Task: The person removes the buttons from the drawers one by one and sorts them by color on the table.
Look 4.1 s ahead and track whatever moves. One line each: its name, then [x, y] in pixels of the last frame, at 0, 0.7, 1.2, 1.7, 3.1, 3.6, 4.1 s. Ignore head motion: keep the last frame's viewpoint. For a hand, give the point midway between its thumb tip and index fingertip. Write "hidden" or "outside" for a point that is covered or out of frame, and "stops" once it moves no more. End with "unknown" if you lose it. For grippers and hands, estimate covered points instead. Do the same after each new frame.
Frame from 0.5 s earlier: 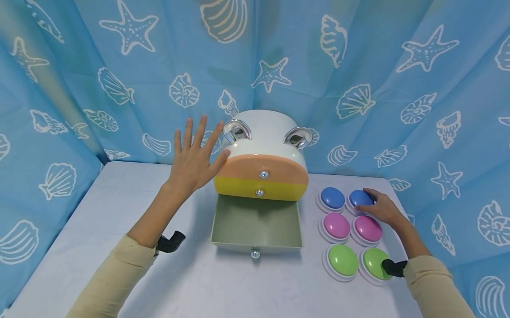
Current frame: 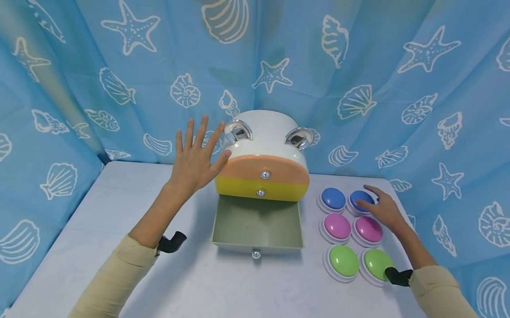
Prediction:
green drawer with silver knob: [257, 227] [257, 227] [257, 227] [257, 227] [257, 218] [258, 212] [258, 204]
right hand: [359, 192] [325, 214] [293, 238] [267, 255] [259, 240] [260, 226] [260, 208]

